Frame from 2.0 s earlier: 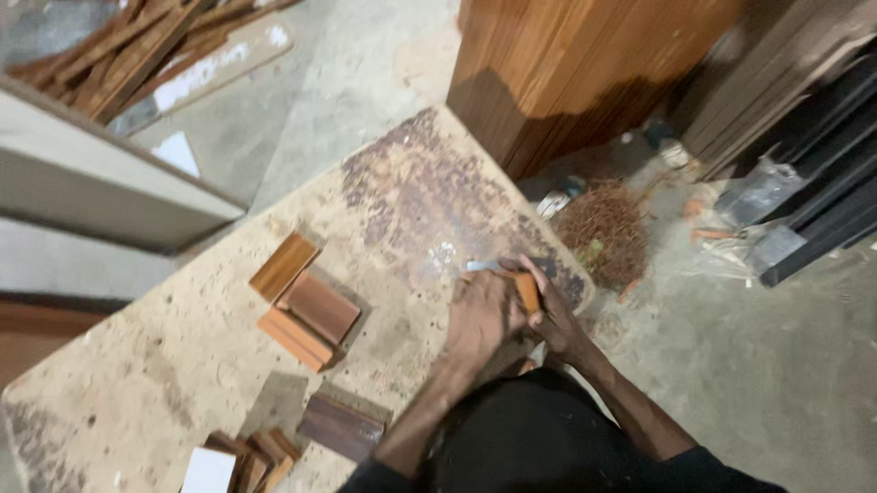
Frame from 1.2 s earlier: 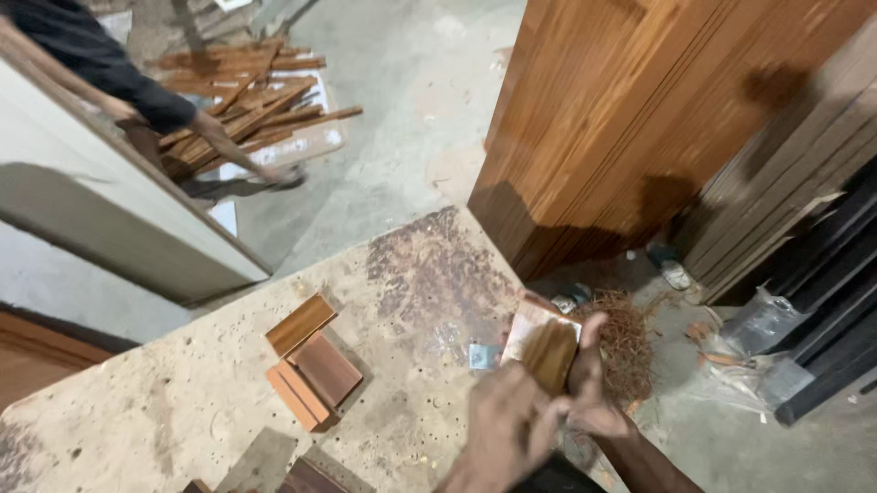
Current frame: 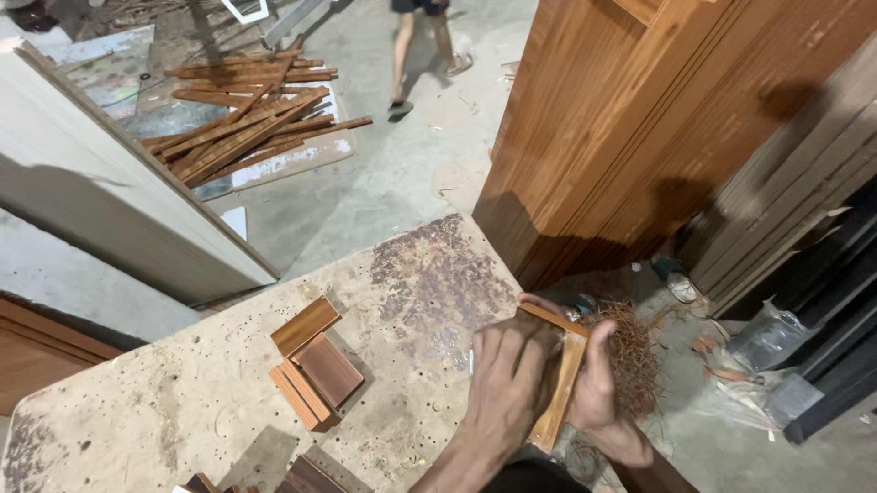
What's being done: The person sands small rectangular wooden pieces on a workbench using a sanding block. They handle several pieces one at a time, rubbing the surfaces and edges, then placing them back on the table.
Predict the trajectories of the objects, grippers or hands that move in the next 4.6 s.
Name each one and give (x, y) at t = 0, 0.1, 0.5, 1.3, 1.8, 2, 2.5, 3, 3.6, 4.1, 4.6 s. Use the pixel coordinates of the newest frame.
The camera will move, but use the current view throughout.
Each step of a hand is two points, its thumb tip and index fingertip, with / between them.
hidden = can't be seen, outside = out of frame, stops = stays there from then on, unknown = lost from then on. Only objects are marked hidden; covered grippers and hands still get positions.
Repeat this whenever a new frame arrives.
glossy golden-brown wooden piece: (556, 377) (562, 377) (560, 347) (579, 367) (565, 388) (558, 399) (543, 393) (574, 390) (568, 426) (581, 365) (582, 374)
left hand: (558, 351)/(549, 334) (559, 358)/(553, 337) (579, 386)/(582, 397) (592, 374)/(579, 350) (578, 368)/(573, 350) (572, 379)/(563, 367) (556, 365)/(555, 359) (557, 415)/(543, 377) (560, 419)/(547, 421) (597, 394)/(592, 376) (563, 376)/(556, 345)
right hand: (614, 321)/(527, 304) (618, 323)/(527, 309) (624, 304)/(530, 296) (641, 295)/(553, 296) (617, 320)/(527, 319) (601, 308)/(516, 329) (584, 319)/(503, 325) (622, 305)/(536, 326) (598, 337)/(519, 360) (649, 310)/(561, 309) (637, 297)/(558, 326)

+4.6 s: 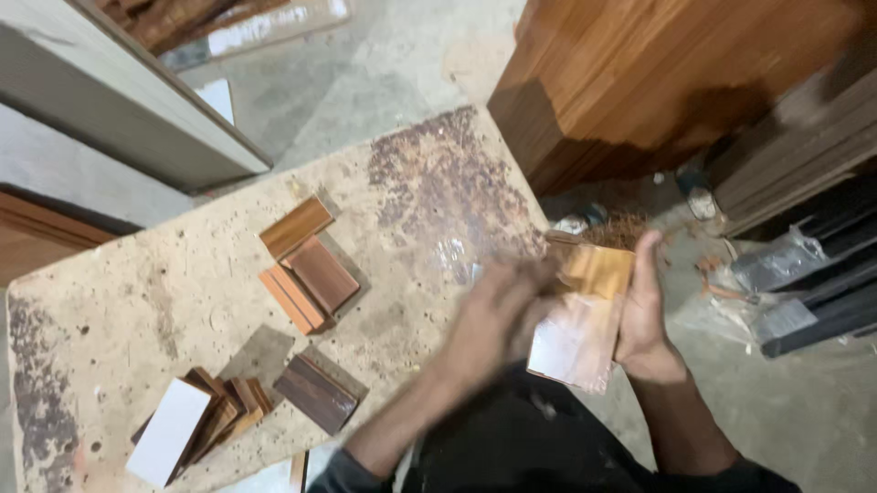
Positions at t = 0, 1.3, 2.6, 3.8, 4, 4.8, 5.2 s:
glossy golden-brown wooden piece: (582, 314) (463, 300) (524, 256) (433, 270) (433, 270) (444, 267) (457, 261)
flat slotted metal blade: (478, 274) (478, 274) (478, 274) (516, 273) (515, 271) (507, 245) (513, 245)
left hand: (561, 313)/(559, 279) (448, 359)/(449, 360) (499, 349)/(492, 336) (486, 311)/(484, 293) (471, 303)/(472, 286) (425, 253)/(389, 256) (438, 263)/(430, 239)
right hand: (662, 231)/(563, 254) (498, 236)/(456, 254) (535, 197)/(497, 244) (529, 301)/(538, 255) (515, 293)/(524, 260) (528, 273)/(523, 248) (511, 275)/(518, 239)

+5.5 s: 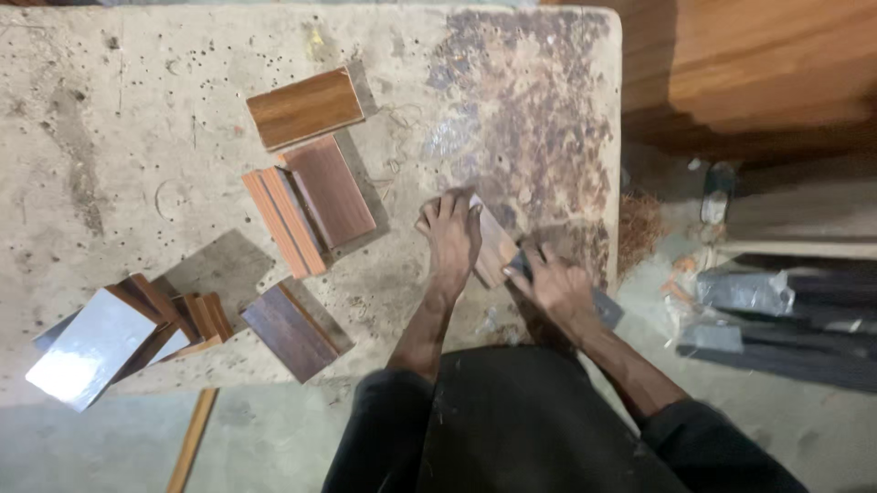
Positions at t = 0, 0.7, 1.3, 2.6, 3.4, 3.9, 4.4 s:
glossy golden-brown wooden piece: (486, 244) (474, 246) (457, 255) (447, 250) (453, 257) (458, 265) (422, 260)
flat slotted metal blade: (562, 288) (533, 217) (533, 231) (507, 256) (514, 220) (526, 233) (523, 253)
left hand: (476, 206)/(471, 186) (468, 226)/(467, 206) (451, 220)/(435, 204) (442, 218)/(439, 202) (444, 230)/(442, 218) (430, 235)/(419, 223) (445, 233)/(444, 211)
right hand: (508, 273)/(525, 237) (477, 234)/(482, 191) (478, 243)/(480, 208) (451, 257)/(469, 223) (461, 238)/(466, 195) (464, 252)/(455, 212) (465, 248)/(472, 212)

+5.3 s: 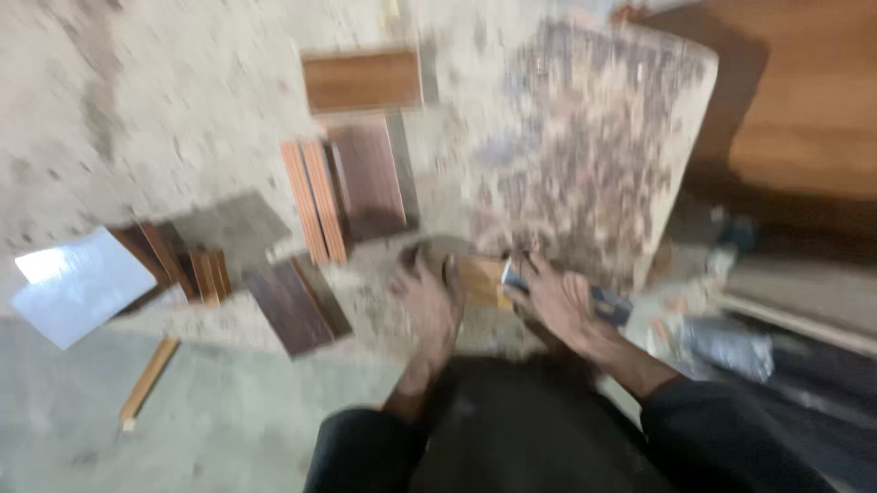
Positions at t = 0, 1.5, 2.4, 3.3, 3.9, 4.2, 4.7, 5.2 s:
glossy golden-brown wooden piece: (476, 281) (547, 316) (531, 322) (534, 325) (518, 304) (518, 307) (509, 303) (512, 312)
flat slotted metal blade: (566, 292) (605, 376) (556, 353) (576, 314) (547, 299) stops
left hand: (452, 256)/(429, 240) (594, 418)/(604, 370) (520, 290)/(523, 276) (510, 296)/(511, 279) (504, 276)/(494, 262) (505, 278)/(494, 272) (487, 270)/(484, 264) (493, 272)/(487, 267)
right hand: (508, 295)/(521, 252) (586, 391)/(603, 339) (534, 354)/(563, 323) (551, 308)/(587, 280) (524, 293)/(559, 273) (526, 293)/(563, 273) (524, 293)/(561, 274) (524, 302)/(557, 276)

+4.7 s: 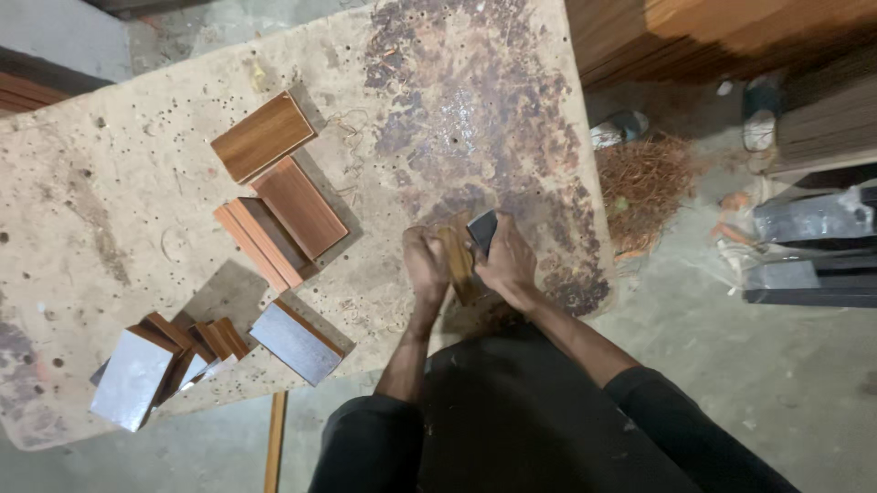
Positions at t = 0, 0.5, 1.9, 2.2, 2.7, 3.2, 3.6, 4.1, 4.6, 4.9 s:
glossy golden-brown wooden piece: (459, 257) (461, 263) (460, 257) (453, 248) (455, 255) (455, 247) (465, 261) (465, 261) (516, 273) (476, 291)
flat slotted metal blade: (489, 242) (489, 242) (529, 230) (529, 230) (529, 230) (529, 230) (523, 235) (550, 242) (594, 325) (593, 331)
left hand: (431, 236)/(429, 233) (433, 235)/(431, 234) (440, 229)/(431, 222) (419, 232)/(419, 226) (429, 262)/(415, 262) (502, 341)/(510, 307) (431, 313)/(417, 302) (518, 376)/(496, 365) (499, 282)/(506, 249) (485, 265)/(475, 231)
right hand: (472, 244)/(500, 213) (475, 252)/(497, 216) (470, 261)/(465, 206) (473, 258)/(464, 206) (478, 263)/(467, 206) (463, 254)/(467, 208) (512, 251)/(542, 211) (530, 242)/(549, 208) (573, 307)/(576, 251) (569, 317)/(575, 281)

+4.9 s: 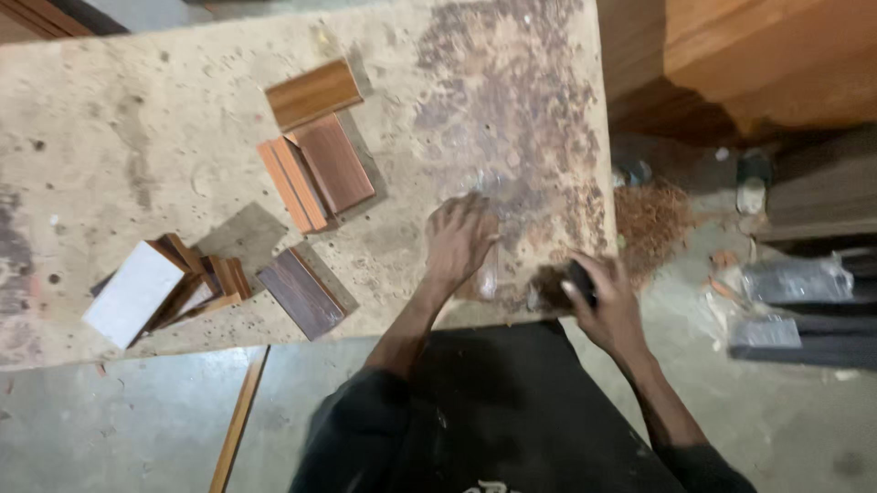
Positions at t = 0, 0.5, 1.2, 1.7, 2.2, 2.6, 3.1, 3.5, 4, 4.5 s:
glossy golden-brown wooden piece: (481, 260) (485, 242) (487, 251) (486, 257) (489, 238) (471, 236) (471, 238) (445, 208) (456, 206) (459, 206)
flat slotted metal blade: (589, 294) (556, 280) (531, 205) (542, 248) (563, 268) (557, 240) (546, 213) (544, 174) (514, 222) (519, 226)
left hand: (493, 238)/(489, 204) (482, 202)/(478, 189) (468, 209)/(467, 193) (381, 215)/(399, 209) (494, 212)/(494, 196) (491, 215)/(495, 194) (501, 228)/(494, 204) (486, 213)/(485, 187) (453, 164)/(446, 153) (444, 166)/(455, 153)
right hand: (566, 286)/(577, 253) (507, 266)/(529, 238) (482, 219)/(483, 186) (502, 254)/(526, 211) (516, 264)/(540, 228) (508, 236)/(524, 209) (501, 227)/(507, 193) (505, 227)/(493, 199) (467, 210)/(487, 184) (467, 203)/(491, 179)

